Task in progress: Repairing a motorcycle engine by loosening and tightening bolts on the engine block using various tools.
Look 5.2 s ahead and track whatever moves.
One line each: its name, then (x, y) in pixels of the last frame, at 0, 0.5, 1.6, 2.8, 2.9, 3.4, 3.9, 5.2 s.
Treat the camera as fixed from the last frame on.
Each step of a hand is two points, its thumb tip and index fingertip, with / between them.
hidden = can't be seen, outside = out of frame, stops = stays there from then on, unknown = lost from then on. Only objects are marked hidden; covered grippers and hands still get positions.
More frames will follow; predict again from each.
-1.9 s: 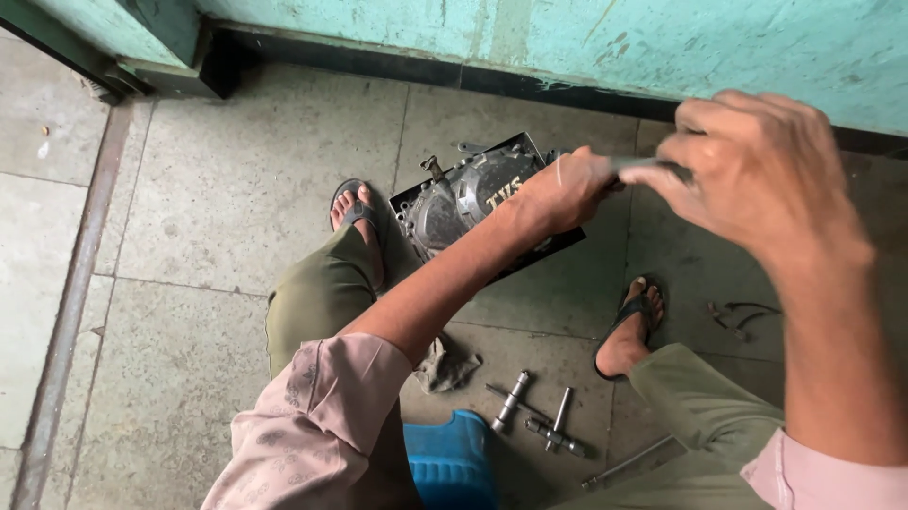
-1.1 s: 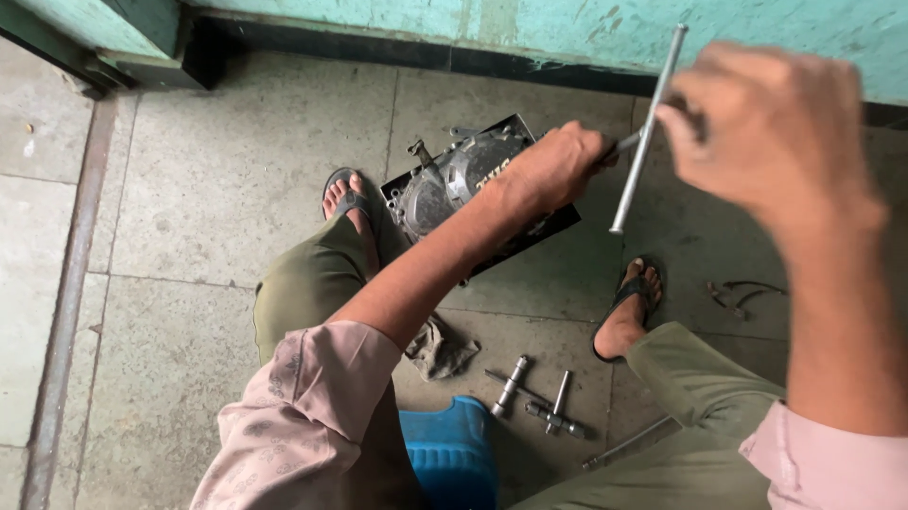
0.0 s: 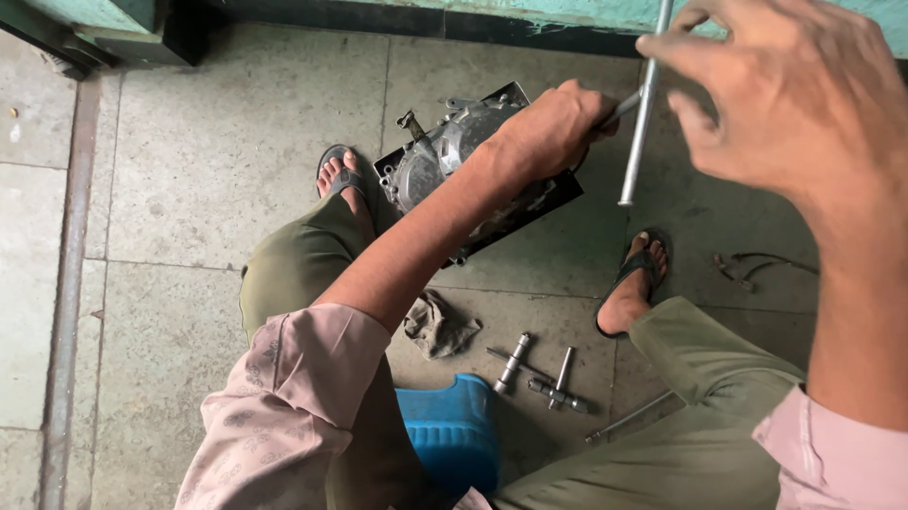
metal T-handle socket wrench: (645, 93) (645, 97) (608, 75) (619, 89) (613, 95) (615, 82) (612, 102) (613, 112)
left hand: (598, 130)/(603, 127) (599, 130)/(596, 128) (588, 133)/(592, 131) (591, 132)/(579, 124) (589, 132)/(580, 128) (588, 127)/(584, 122) (578, 134)/(577, 135) (572, 138)/(582, 136)
right hand: (659, 110)/(681, 86) (658, 83)/(682, 68) (607, 84)/(643, 90) (613, 73)/(643, 97) (626, 71)/(642, 66) (604, 110)/(662, 109) (604, 71)/(610, 30) (606, 82)/(623, 21)

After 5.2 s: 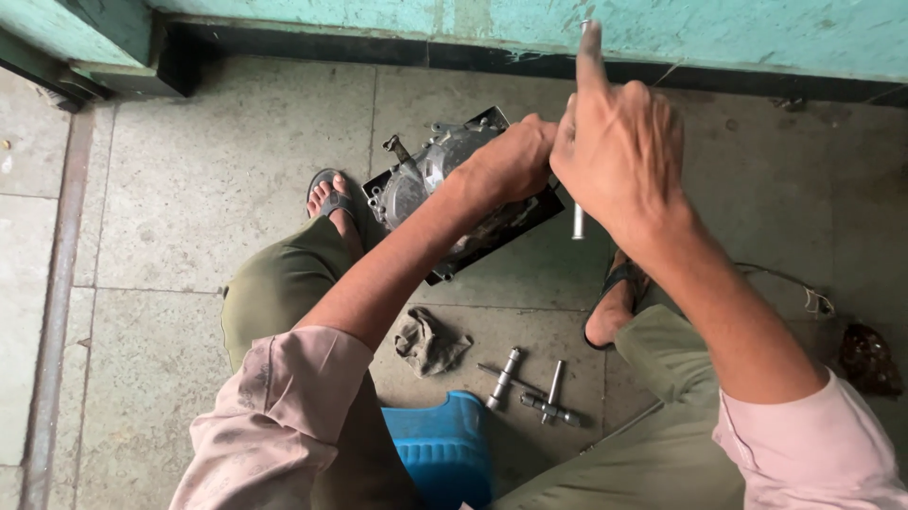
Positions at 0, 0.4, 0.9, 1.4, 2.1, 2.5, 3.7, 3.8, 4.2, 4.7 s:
metal T-handle socket wrench: (579, 133) (580, 143) (575, 126) (575, 137) (582, 139) (570, 142) (551, 137) (548, 131) (557, 143) (558, 139)
left hand: (545, 159)/(554, 156) (557, 162)/(552, 157) (556, 153)/(555, 150) (554, 157)/(563, 158) (565, 165)/(564, 162) (557, 164)/(556, 155) (542, 170)/(552, 166) (541, 171)/(554, 165) (544, 171)/(540, 157) (562, 173)/(564, 156)
right hand: (567, 107)/(578, 53) (603, 159)/(576, 107) (563, 120)/(616, 145) (604, 126)/(559, 115) (559, 128)/(601, 149) (589, 143)/(560, 116) (540, 149)/(548, 108) (542, 139)/(547, 89) (576, 147)/(550, 113) (549, 154)/(596, 146)

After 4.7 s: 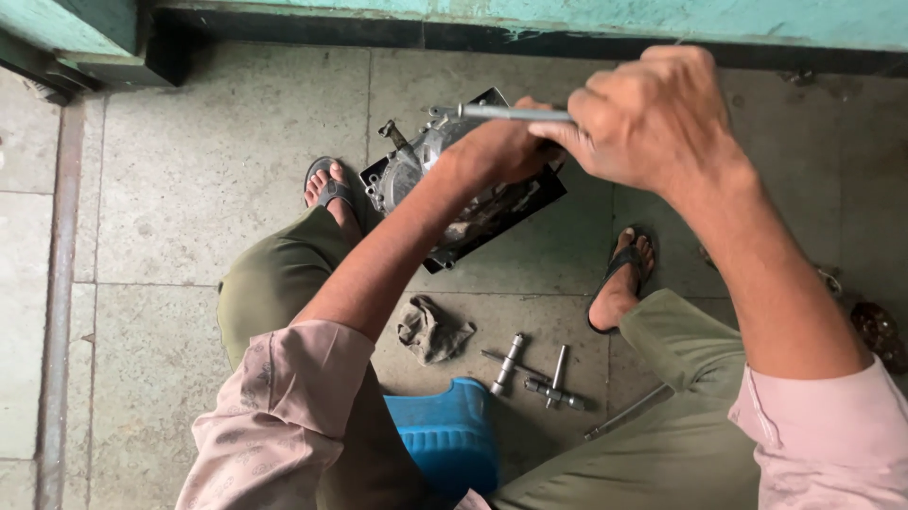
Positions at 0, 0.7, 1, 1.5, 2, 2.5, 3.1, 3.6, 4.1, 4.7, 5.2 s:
metal T-handle socket wrench: (559, 118) (565, 118) (569, 122) (559, 102) (570, 117) (569, 125) (556, 114) (589, 119) (580, 114) (584, 114) (589, 130)
left hand: (564, 154)/(566, 136) (555, 154)/(561, 134) (558, 155)/(560, 143) (546, 146)/(546, 139) (547, 150)/(550, 144) (561, 153)/(555, 144) (549, 158)/(560, 143) (561, 146)/(555, 139) (559, 138)/(555, 137) (569, 143)/(561, 135) (558, 151)/(551, 143)
right hand: (550, 134)/(600, 125) (573, 144)/(544, 108) (575, 143)/(552, 107) (526, 120)/(597, 124) (562, 90)/(560, 22) (595, 147)/(564, 111) (530, 126)/(568, 99) (572, 88)/outside (594, 110)/(572, 96) (585, 92)/(556, 74) (610, 120)/(568, 105)

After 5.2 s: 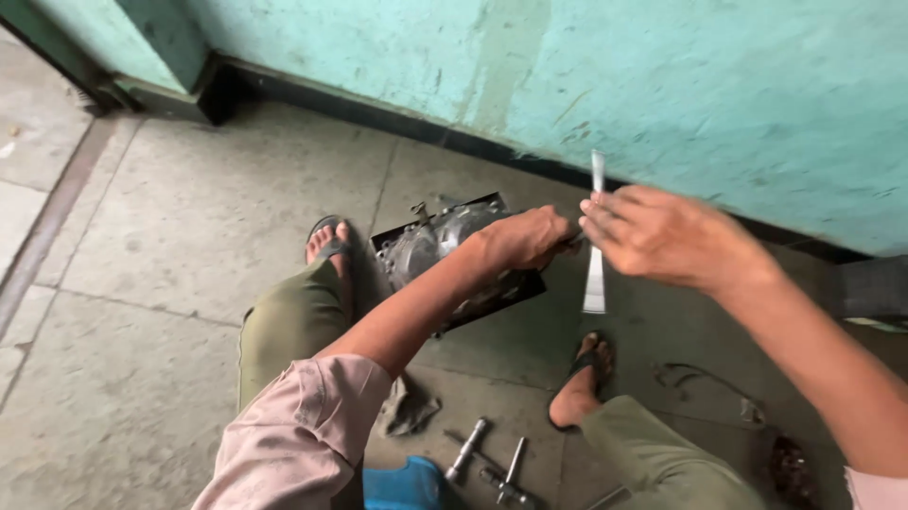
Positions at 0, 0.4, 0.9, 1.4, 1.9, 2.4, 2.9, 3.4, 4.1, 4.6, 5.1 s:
metal T-handle socket wrench: (596, 235) (602, 227) (602, 239) (592, 234) (585, 236) (590, 247) (571, 230) (583, 235) (588, 244) (588, 233) (602, 234)
left hand: (562, 248)/(557, 240) (562, 247)/(565, 239) (573, 255)/(569, 252) (572, 252)/(579, 252) (554, 249)/(557, 242) (576, 269)/(600, 245) (553, 256)/(573, 253) (566, 259)/(573, 250) (564, 257)/(576, 252) (566, 252)/(574, 257) (573, 252)/(576, 253)
right hand: (623, 231)/(591, 213) (588, 219)/(619, 235) (636, 225)/(609, 211) (590, 218)/(608, 212) (605, 240)/(627, 231) (590, 239)/(607, 215) (575, 235)/(612, 259) (619, 236)/(594, 213) (605, 239)/(588, 213) (600, 246)/(628, 239) (603, 243)/(573, 226)

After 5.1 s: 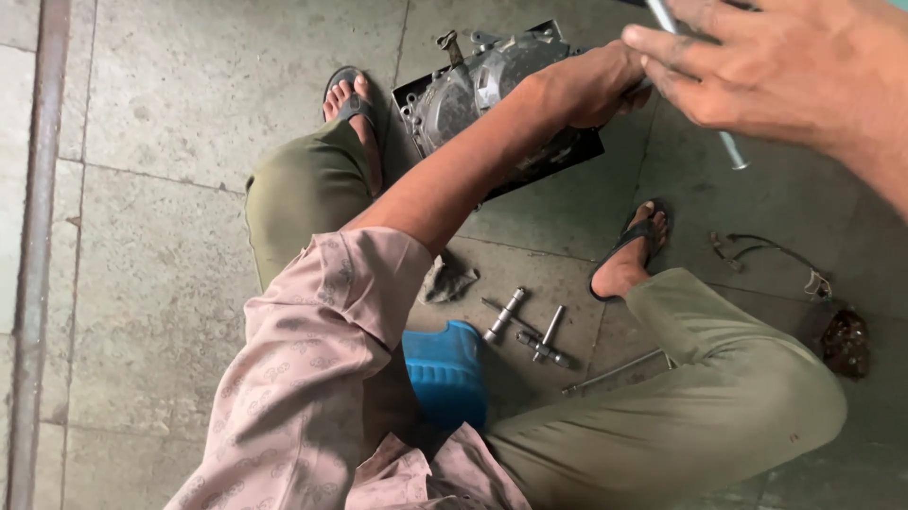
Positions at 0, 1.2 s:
metal T-handle socket wrench: (684, 60) (631, 62)
left hand: (631, 95)/(635, 96) (621, 75)/(617, 69)
right hand: (699, 63)/(655, 39) (715, 58)/(726, 61)

